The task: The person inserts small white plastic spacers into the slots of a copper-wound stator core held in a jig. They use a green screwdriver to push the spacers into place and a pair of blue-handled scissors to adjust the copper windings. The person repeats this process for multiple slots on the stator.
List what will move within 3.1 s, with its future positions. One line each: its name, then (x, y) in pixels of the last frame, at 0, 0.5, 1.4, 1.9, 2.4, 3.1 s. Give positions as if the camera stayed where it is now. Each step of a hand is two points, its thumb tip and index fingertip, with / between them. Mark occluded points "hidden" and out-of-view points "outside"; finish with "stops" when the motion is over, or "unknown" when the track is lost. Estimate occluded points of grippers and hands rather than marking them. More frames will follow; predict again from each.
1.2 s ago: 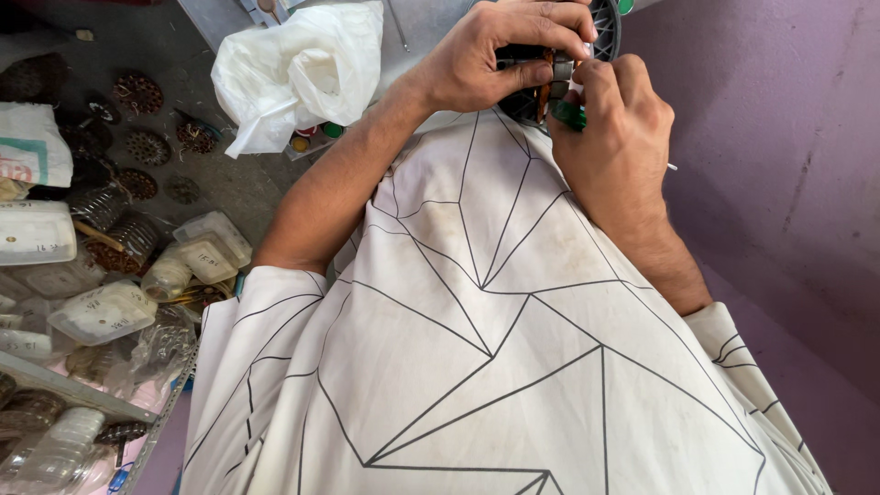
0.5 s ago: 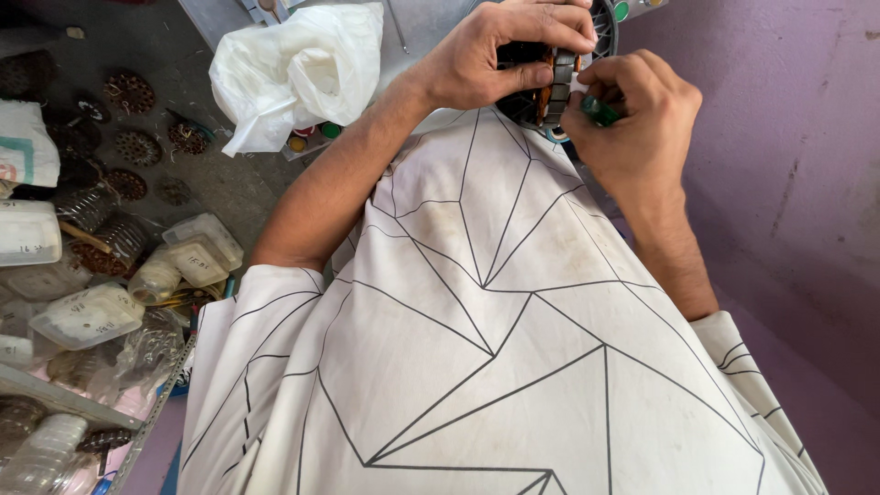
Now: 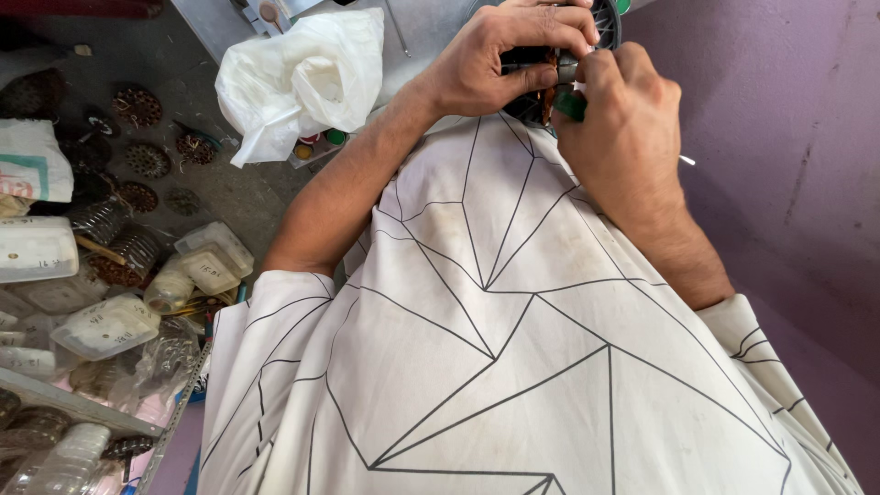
copper-wound stator core: (562, 77) (574, 78) (575, 89) (575, 92) (565, 73) (556, 39)
green-handled screwdriver: (575, 107) (580, 122) (653, 85) (645, 53) (770, 320) outside
small white plastic spacer: (579, 83) (589, 86) (588, 97) (587, 99) hidden hidden
left hand: (568, 87)/(586, 48) (570, 86)/(590, 62) (557, 113)/(593, 64) (559, 121)/(610, 38) (536, 104)/(580, 4) (530, 47)/outside
right hand: (568, 103)/(588, 80) (580, 107)/(593, 90) (594, 98)/(608, 82) (583, 88)/(605, 78) (668, 331)/(709, 304) outside

